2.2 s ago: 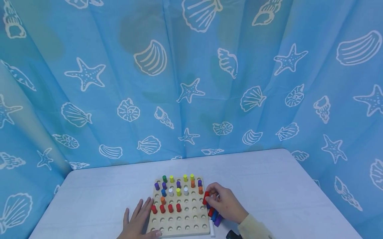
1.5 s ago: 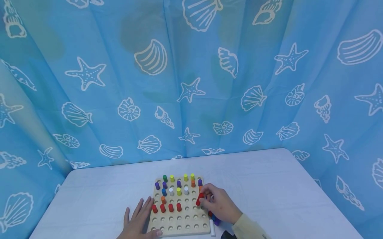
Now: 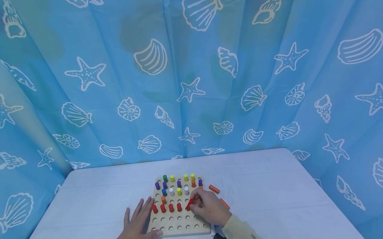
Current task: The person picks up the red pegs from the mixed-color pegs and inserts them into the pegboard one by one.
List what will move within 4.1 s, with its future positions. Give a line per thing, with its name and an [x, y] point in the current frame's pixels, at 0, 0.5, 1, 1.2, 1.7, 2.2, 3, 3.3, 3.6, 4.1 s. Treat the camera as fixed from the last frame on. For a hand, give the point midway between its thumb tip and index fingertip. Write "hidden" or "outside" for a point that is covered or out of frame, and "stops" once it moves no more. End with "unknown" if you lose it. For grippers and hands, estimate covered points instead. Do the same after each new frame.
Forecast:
right hand: [193, 200] [191, 200] [189, 201] [190, 201] [190, 202] [190, 203] [203, 190] [207, 189] [212, 189] [219, 192]

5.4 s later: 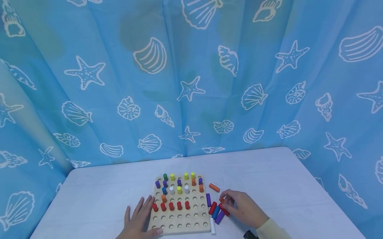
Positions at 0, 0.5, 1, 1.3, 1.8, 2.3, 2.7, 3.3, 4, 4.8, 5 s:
red wooden peg: [224, 209] [222, 207] [222, 207] [222, 207] [223, 208] [222, 209] [222, 208] [222, 205] [220, 202] [215, 199] [214, 198]
right hand: [222, 199] [222, 203] [223, 205] [223, 204] [223, 204] [222, 206] [222, 206] [222, 203] [220, 200] [215, 197] [214, 197]

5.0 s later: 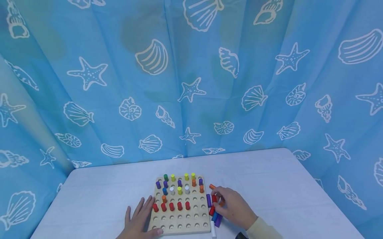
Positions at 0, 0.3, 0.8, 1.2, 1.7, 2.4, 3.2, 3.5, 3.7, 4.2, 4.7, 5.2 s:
red wooden peg: [214, 199] [212, 199] [208, 201] [205, 203] [202, 202] [199, 203] [197, 203] stops
right hand: [214, 198] [212, 198] [208, 198] [205, 199] [203, 200] [201, 201] [198, 201] [198, 201] [197, 201] [197, 202] [203, 194] [210, 191]

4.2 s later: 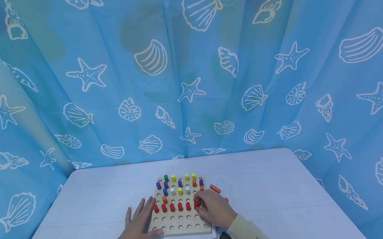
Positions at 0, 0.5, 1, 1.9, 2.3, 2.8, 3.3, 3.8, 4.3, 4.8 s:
right hand: [197, 202] [204, 195] [210, 191] [214, 195] [214, 196] [214, 198] [213, 204] stops

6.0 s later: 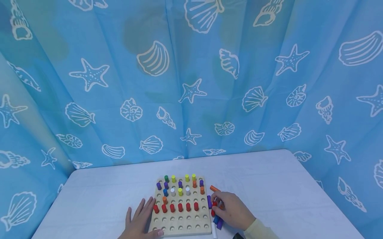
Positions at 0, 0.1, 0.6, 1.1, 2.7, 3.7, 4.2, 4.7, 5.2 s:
red wooden peg: [214, 208] [214, 208] [214, 207] [212, 206] [207, 204] stops
right hand: [212, 202] [212, 202] [211, 201] [211, 200] [206, 198] stops

